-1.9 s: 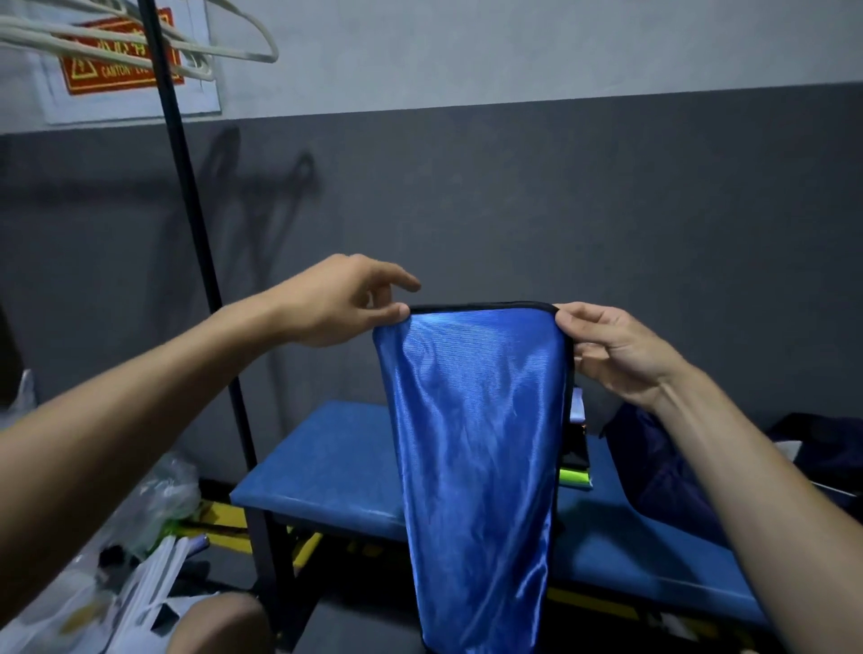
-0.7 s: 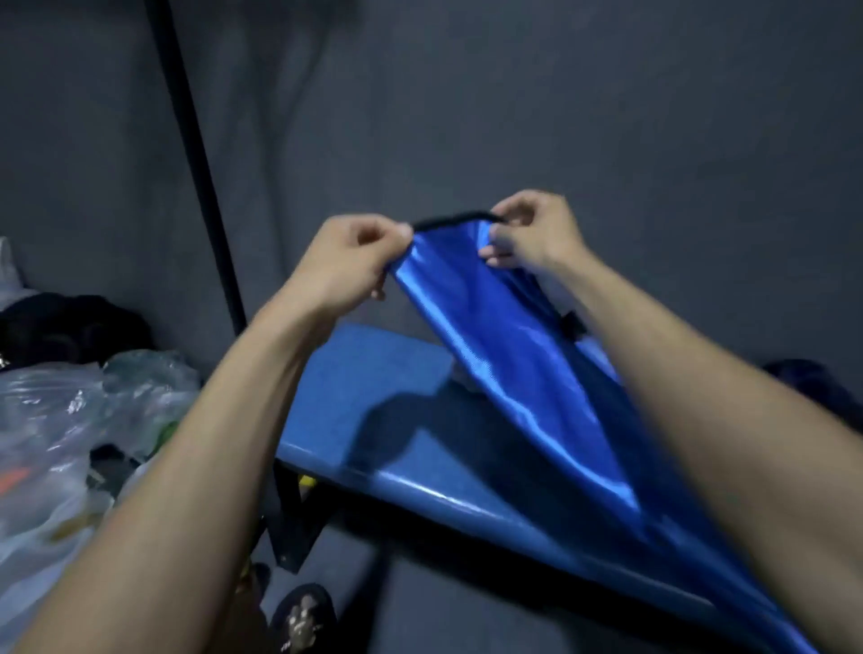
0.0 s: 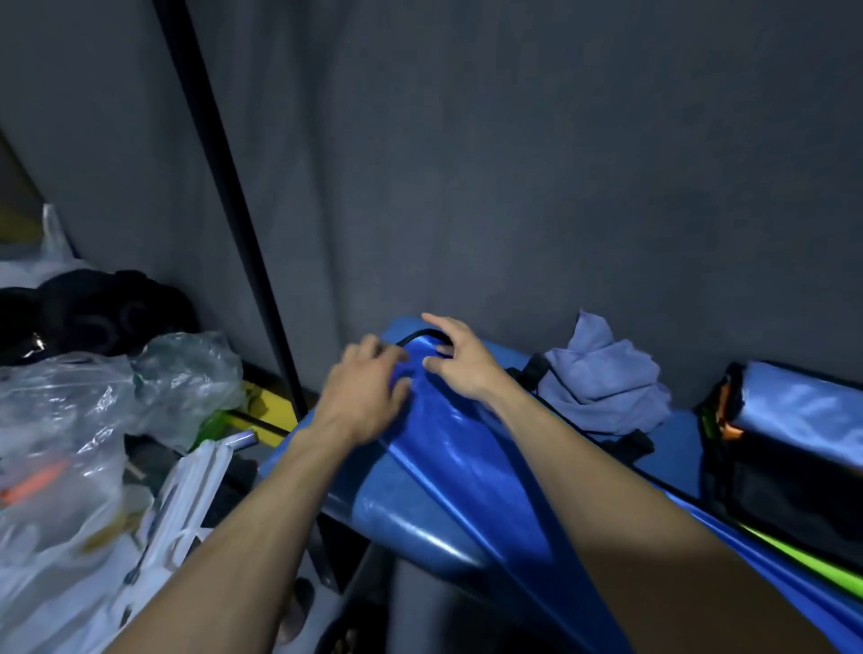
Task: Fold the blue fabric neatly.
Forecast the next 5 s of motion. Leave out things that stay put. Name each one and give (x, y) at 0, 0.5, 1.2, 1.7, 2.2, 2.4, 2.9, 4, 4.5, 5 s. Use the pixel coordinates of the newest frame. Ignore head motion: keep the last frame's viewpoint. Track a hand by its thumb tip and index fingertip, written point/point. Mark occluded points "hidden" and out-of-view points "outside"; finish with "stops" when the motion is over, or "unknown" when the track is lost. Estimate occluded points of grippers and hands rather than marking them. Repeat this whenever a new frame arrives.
shiny blue satin vest with black trim: (519, 512) (582, 548) (584, 524) (619, 544) (623, 552) (652, 568) (623, 548) (644, 559) (670, 579) (660, 576)
left hand: (405, 382)/(400, 361) (653, 537)/(656, 518) outside outside outside outside outside outside outside outside
right hand: (430, 361)/(425, 315) (839, 531)/(828, 529) outside outside outside outside outside outside outside outside

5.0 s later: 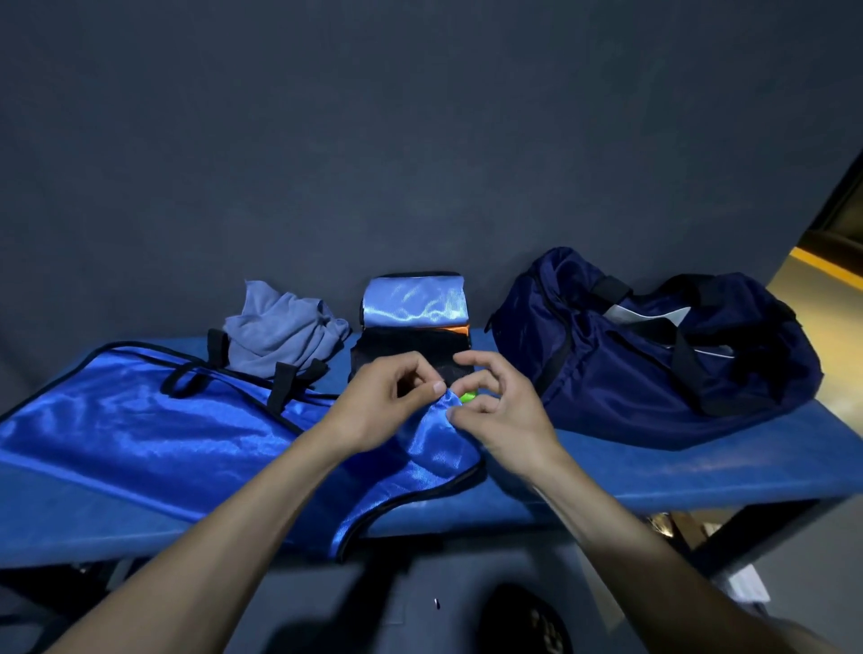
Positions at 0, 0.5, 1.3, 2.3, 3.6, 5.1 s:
left hand: (444, 387)/(439, 396) (439, 393)/(439, 384) (416, 395)/(428, 374) (426, 396)/(433, 400) (479, 381)/(482, 363) (341, 390)/(337, 385)
right hand: (448, 410)/(454, 360) (449, 400)/(454, 377) (438, 406)/(448, 407) (416, 437)/(405, 420) (459, 387)/(438, 395) (476, 410)/(506, 442)

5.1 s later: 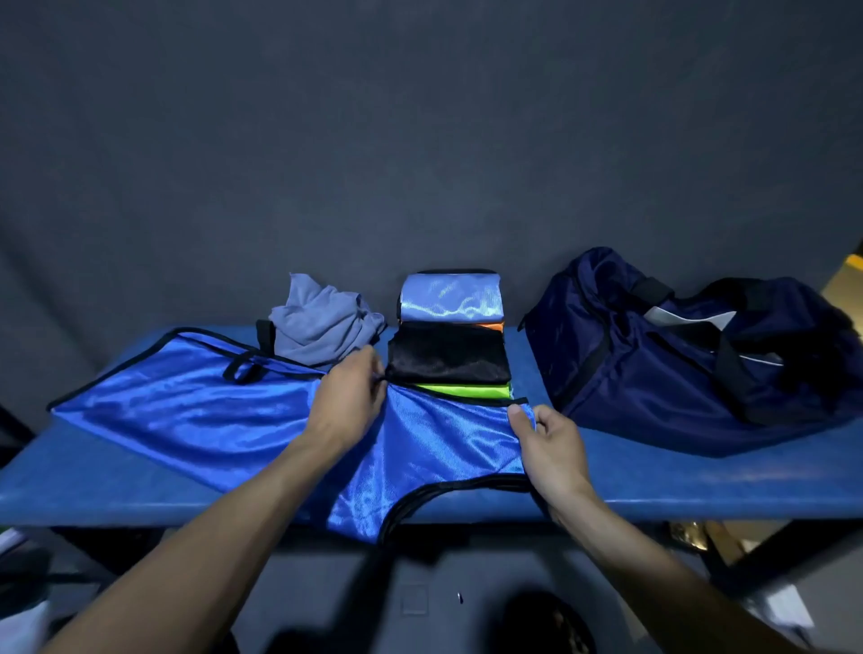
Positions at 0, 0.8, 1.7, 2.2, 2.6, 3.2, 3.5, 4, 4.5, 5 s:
shiny blue satin vest with black trim: (286, 429) (286, 437) (314, 468) (325, 451) (319, 444) (306, 448) (308, 453) (310, 444) stops
left hand: (378, 380)/(375, 376) (422, 521)/(387, 485) (363, 418)/(339, 406) (346, 354)/(340, 370) (350, 357)/(343, 346) (396, 439)/(398, 427) (263, 390)/(232, 392) (276, 329)/(252, 321) (284, 357)/(264, 367) (278, 354)/(257, 333)
right hand: (511, 406)/(540, 439) (503, 393)/(523, 419) (532, 421)/(544, 436) (531, 419)/(540, 435) (535, 421)/(545, 434) (526, 407)/(542, 429) (512, 402)/(529, 425) (512, 392)/(530, 421) (518, 398)/(527, 421) (527, 405)/(534, 425)

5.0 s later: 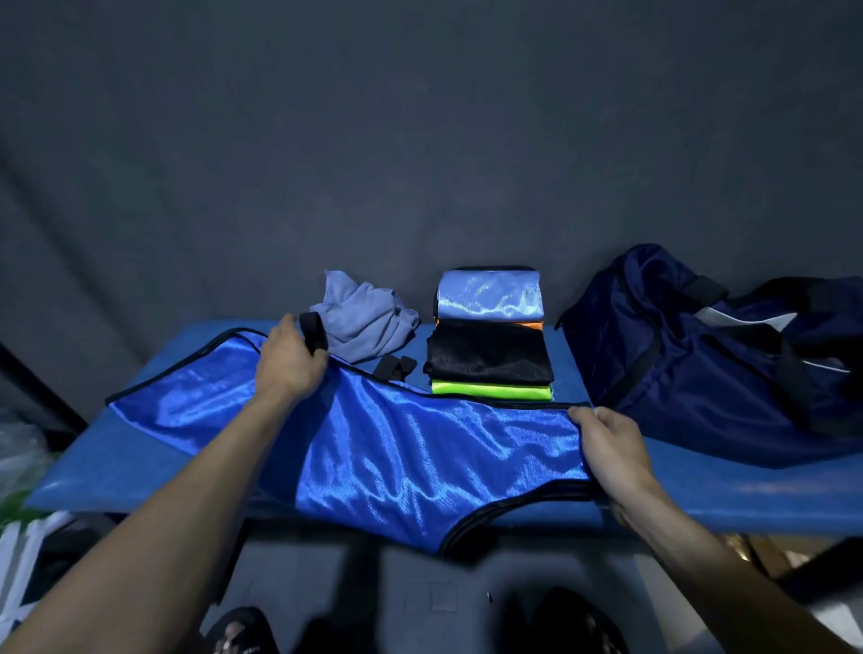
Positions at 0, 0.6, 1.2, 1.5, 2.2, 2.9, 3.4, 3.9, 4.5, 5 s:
shiny blue satin vest with black trim: (353, 440) (361, 460) (324, 458) (323, 452) (323, 452) (279, 452) (296, 439) (295, 437) (267, 446) (266, 431)
left hand: (316, 350)/(296, 328) (477, 506)/(487, 459) (260, 370)/(267, 351) (266, 341)/(262, 343) (233, 362)/(225, 362) (214, 316)/(252, 354) (248, 341)/(231, 365) (239, 335)/(230, 359) (276, 406)/(270, 407) (303, 587)/(323, 492)
right hand: (572, 408)/(580, 428) (584, 364)/(597, 410) (365, 348)/(372, 360) (358, 347)/(366, 358) (369, 328)/(376, 339) (230, 324)/(233, 338) (361, 397)/(373, 392) (364, 372)/(376, 394) (328, 419)/(345, 429) (375, 434)/(343, 404)

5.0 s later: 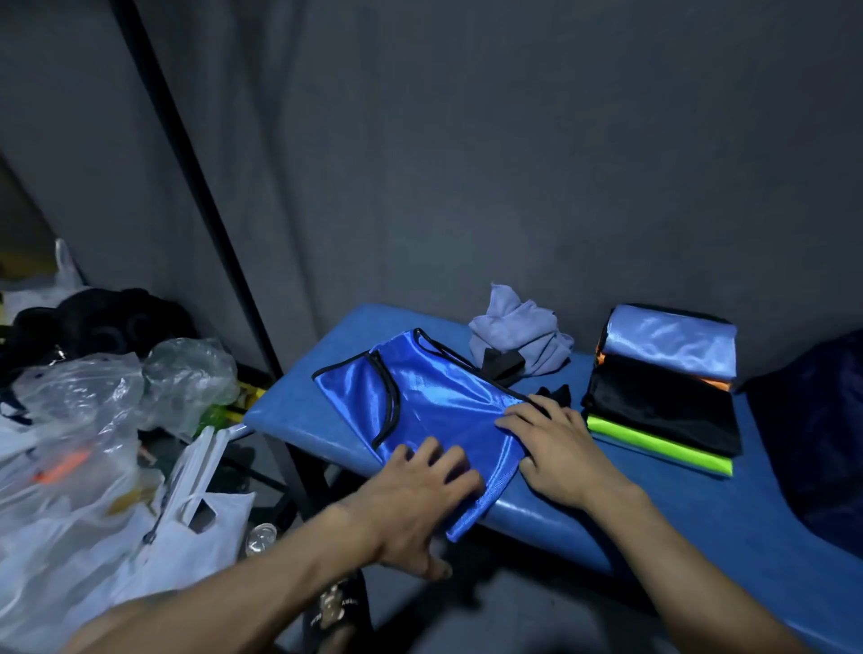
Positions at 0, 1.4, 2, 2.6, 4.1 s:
shiny blue satin vest with black trim: (429, 418) (420, 462) (390, 403) (373, 399) (375, 382)
left hand: (442, 571)/(471, 490) (347, 274)/(361, 303) (331, 308)/(334, 327) (340, 357)/(336, 356) (325, 376)/(330, 370)
right hand: (523, 451)/(495, 413) (500, 320)/(509, 327) (423, 320)/(444, 318) (396, 476)/(403, 426) (410, 434)/(412, 424)

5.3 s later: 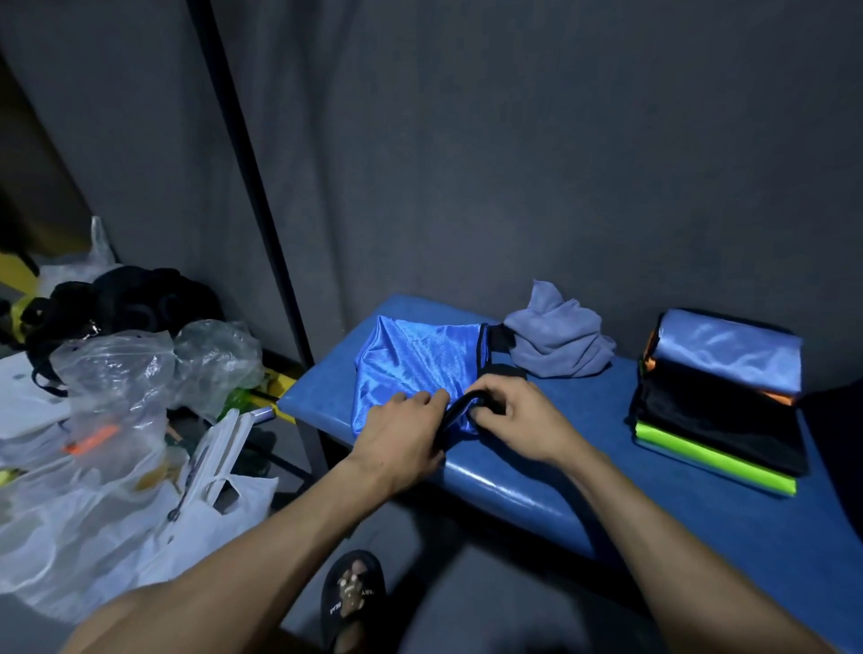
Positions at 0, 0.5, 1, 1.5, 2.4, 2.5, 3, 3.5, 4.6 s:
shiny blue satin vest with black trim: (421, 375) (453, 369) (451, 432) (450, 444) (454, 425) (456, 426) (478, 442) (442, 415) (425, 386)
left hand: (446, 441)/(441, 411) (447, 284)/(445, 281) (378, 369)/(373, 373) (483, 419)/(478, 385) (425, 356)/(411, 330) (427, 355)/(415, 329) (521, 436)/(517, 384) (447, 330)/(461, 357) (390, 354)/(394, 330)
right hand: (475, 413)/(466, 409) (517, 276)/(497, 267) (492, 319)/(498, 312) (543, 399)/(571, 422) (537, 411)/(552, 416) (537, 411)/(549, 413) (551, 384)/(543, 373) (483, 321)/(492, 323) (454, 449)/(433, 434)

